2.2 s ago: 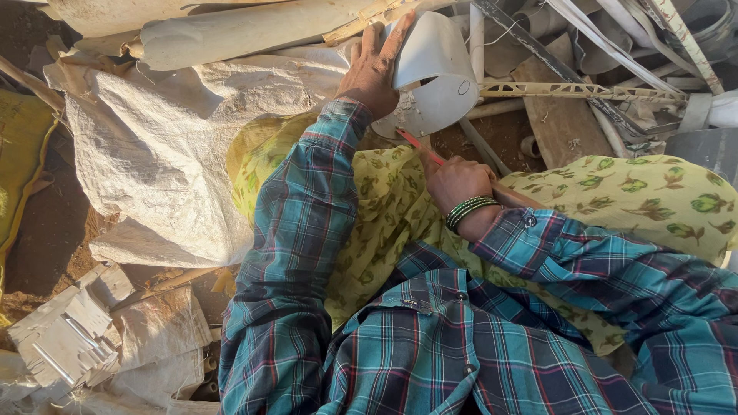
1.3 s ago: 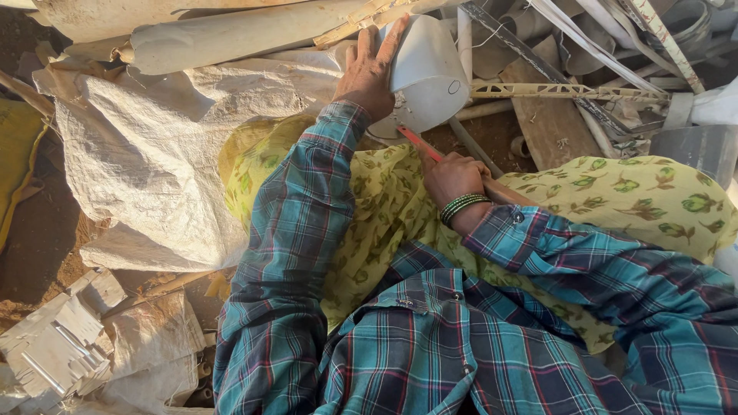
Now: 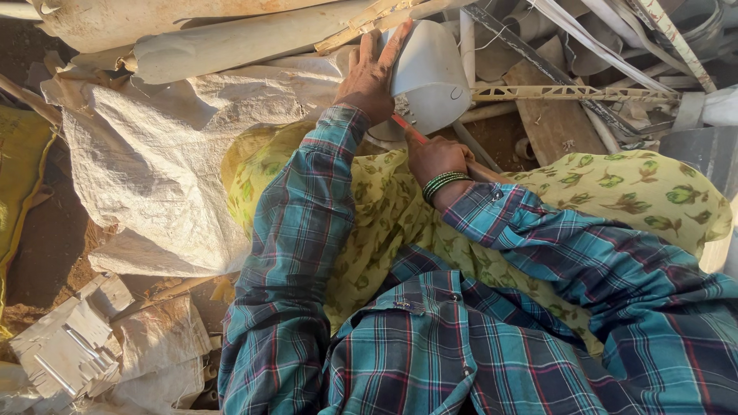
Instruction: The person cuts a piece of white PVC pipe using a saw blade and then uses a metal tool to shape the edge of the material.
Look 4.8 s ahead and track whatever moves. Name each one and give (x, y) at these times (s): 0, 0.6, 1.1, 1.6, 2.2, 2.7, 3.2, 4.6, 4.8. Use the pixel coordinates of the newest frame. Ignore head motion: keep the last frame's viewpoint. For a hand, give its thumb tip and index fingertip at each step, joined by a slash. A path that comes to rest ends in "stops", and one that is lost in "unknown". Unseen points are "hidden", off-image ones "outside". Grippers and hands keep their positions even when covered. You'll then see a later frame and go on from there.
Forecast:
white PVC pipe section: (426, 80) (429, 77) (427, 77) (431, 79) (412, 76) (415, 78) (428, 74) (415, 71) (415, 69)
red blade with wooden handle: (424, 141) (425, 139) (424, 137) (425, 140) (417, 155) (411, 143) (410, 124) (413, 125) (429, 148)
left hand: (381, 99)/(410, 20) (391, 102)/(412, 20) (389, 99)/(415, 19) (395, 95)/(426, 17) (386, 82)/(381, 8) (415, 84)/(399, 16) (421, 77)/(413, 17) (419, 75)/(410, 12) (417, 75)/(408, 12)
right hand: (427, 148)/(411, 124) (424, 149)/(411, 121) (424, 148)/(407, 119) (429, 158)/(413, 128) (428, 168)/(406, 139) (430, 156)/(401, 129) (428, 148)/(403, 111) (425, 144)/(406, 109) (454, 158)/(420, 132)

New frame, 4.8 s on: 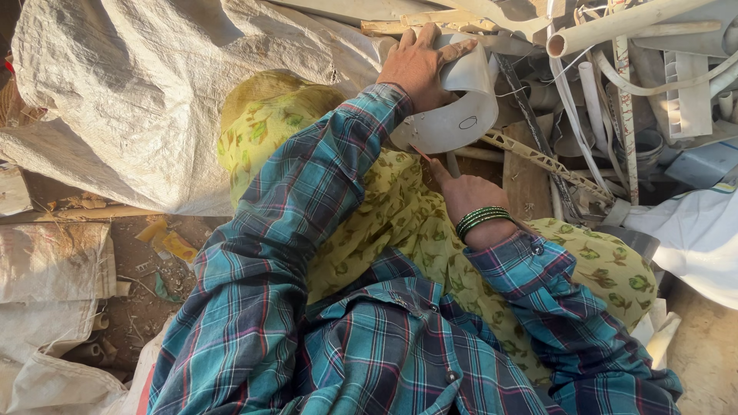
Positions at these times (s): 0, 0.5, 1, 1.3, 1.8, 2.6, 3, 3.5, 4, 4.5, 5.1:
white PVC pipe section: (457, 95) (456, 96) (456, 96) (457, 96) (462, 98) (459, 99) (457, 103) (451, 104) (459, 107) (467, 107) (458, 109)
red blade with wooden handle: (438, 168) (444, 161) (434, 167) (432, 132) (437, 140) (425, 138) (424, 135) (440, 171) (468, 144) (430, 153) (440, 147)
left hand: (457, 101)/(472, 44) (456, 102)/(474, 43) (454, 103)/(473, 44) (456, 101)/(466, 42) (459, 98)/(472, 41) (449, 106)/(469, 48) (453, 105)/(468, 51) (446, 108)/(460, 47) (450, 104)/(466, 46) (453, 108)/(475, 52) (439, 107)/(463, 52)
right hand: (457, 185)/(435, 151) (458, 178)/(437, 153) (463, 185)/(432, 153) (441, 147)/(432, 119) (450, 163)/(440, 130) (438, 166)/(427, 130) (435, 157)/(424, 127) (441, 182)/(442, 163) (479, 178)/(470, 142) (441, 181)/(439, 134) (463, 181)/(440, 140)

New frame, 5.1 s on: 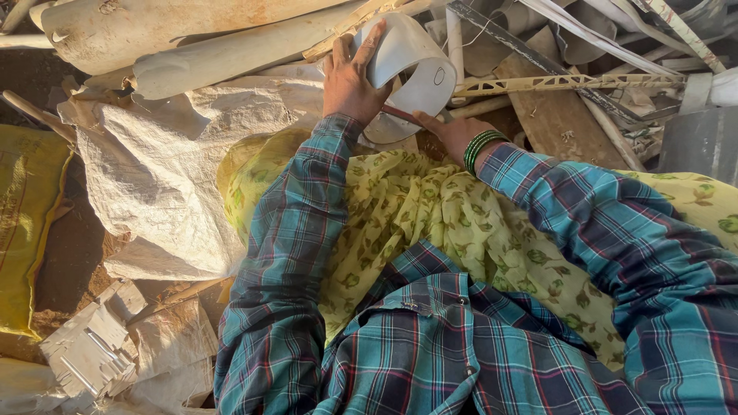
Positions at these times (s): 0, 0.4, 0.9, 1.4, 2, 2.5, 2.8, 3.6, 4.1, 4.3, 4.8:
white PVC pipe section: (412, 76) (420, 79) (395, 54) (392, 57) (396, 78) (401, 80) (399, 80) (399, 81) (404, 73) stops
red blade with wooden handle: (417, 120) (413, 126) (437, 143) (433, 118) (437, 95) (437, 79) (420, 112) (429, 126) (421, 121) (429, 133) (441, 120)
left hand: (396, 83)/(384, 21) (407, 91)/(402, 26) (378, 50)/outside (380, 51)/outside (399, 85)/(399, 27) (398, 77)/(400, 23) (400, 78)/(398, 25) (401, 76)/(397, 22) (398, 67)/(386, 13) (400, 70)/(389, 16) (409, 69)/(399, 19)
right hand: (455, 143)/(415, 112) (450, 147)/(411, 121) (433, 145)/(415, 135) (421, 130)/(421, 114) (413, 95)/(433, 39) (434, 80)/(430, 58) (431, 133)/(417, 116) (421, 104)/(440, 107) (427, 98)/(435, 108) (419, 107)/(431, 117) (432, 87)/(444, 103)

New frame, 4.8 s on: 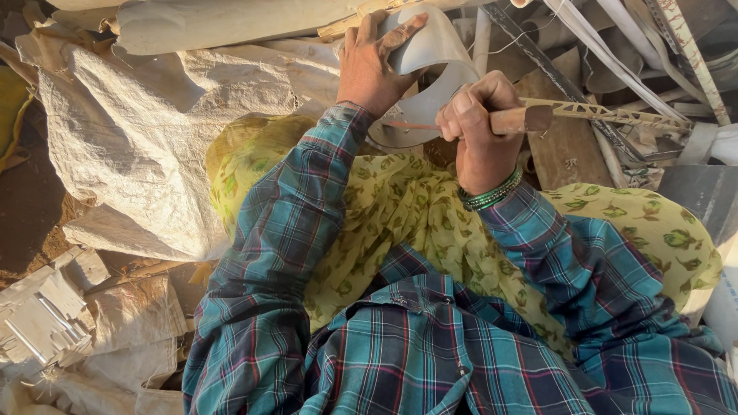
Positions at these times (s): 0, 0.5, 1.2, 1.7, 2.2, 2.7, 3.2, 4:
white PVC pipe section: (428, 74) (430, 67) (421, 73) (426, 64) (420, 57) (424, 71) (420, 74) (431, 73)
red blade with wooden handle: (464, 123) (449, 116) (460, 118) (437, 130) (426, 158) (444, 146) (432, 145) (413, 128)
left hand: (429, 66)/(428, 14) (426, 73)/(424, 21) (415, 68)/(417, 17) (423, 70)/(405, 27) (429, 53)/outside (430, 72)/(428, 15) (426, 88)/(424, 22) (434, 83)/(439, 25)
right hand: (460, 89)/(469, 106) (444, 98)/(452, 111) (465, 94)/(469, 106) (430, 113)/(442, 118) (441, 183)/(417, 162) (459, 175)/(436, 138) (443, 159)/(423, 128) (436, 151)/(413, 114)

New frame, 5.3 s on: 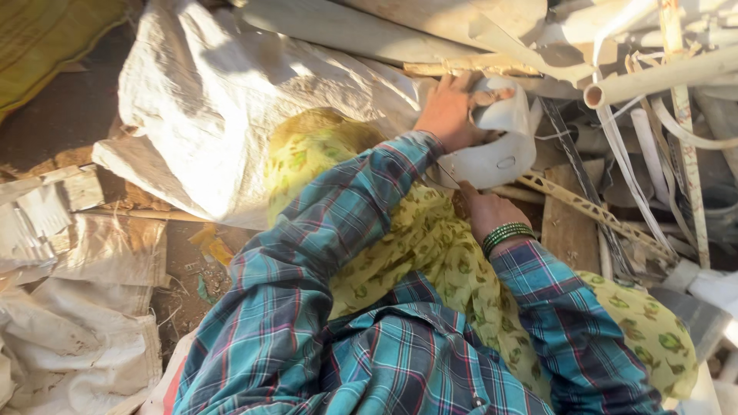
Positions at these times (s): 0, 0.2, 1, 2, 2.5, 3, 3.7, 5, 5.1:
white PVC pipe section: (496, 136) (498, 145) (505, 131) (515, 129) (520, 127) (518, 125) (518, 129) (513, 138) (514, 144)
red blade with wooden handle: (459, 187) (461, 181) (467, 164) (477, 160) (480, 160) (479, 158) (476, 168) stops
left hand: (499, 141)/(497, 96) (491, 156)/(485, 111) (511, 147)/(526, 103) (522, 132)/(533, 85) (528, 130)/(534, 85) (528, 133)/(535, 84) (522, 135)/(529, 87) (517, 147)/(529, 98) (518, 151)/(530, 102)
right hand: (476, 205)/(463, 180) (472, 203)/(460, 177) (473, 189)/(463, 170) (486, 172)/(482, 156) (478, 179)/(479, 158) (479, 183)/(485, 158) (473, 191)/(480, 163) (474, 203)/(479, 173) (475, 200)/(480, 169)

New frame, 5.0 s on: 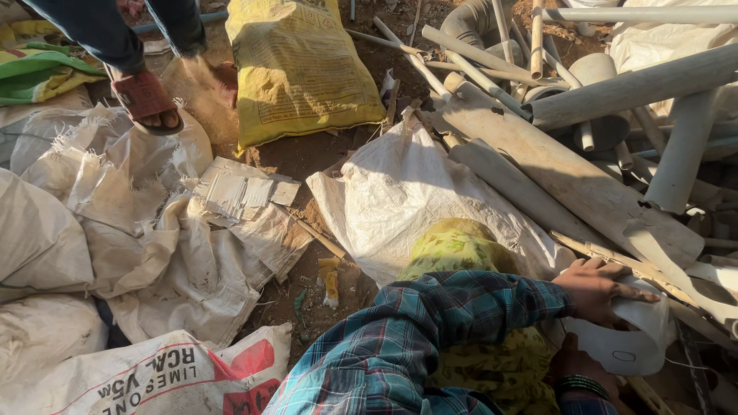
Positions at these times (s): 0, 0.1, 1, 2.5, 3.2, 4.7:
white PVC pipe section: (625, 327) (624, 333) (615, 335) (605, 336) stops
left hand: (626, 338)/(657, 301) (626, 342)/(656, 305) (612, 339)/(655, 313) (593, 316)/(618, 294) (596, 319)/(622, 296) (600, 318)/(624, 292)

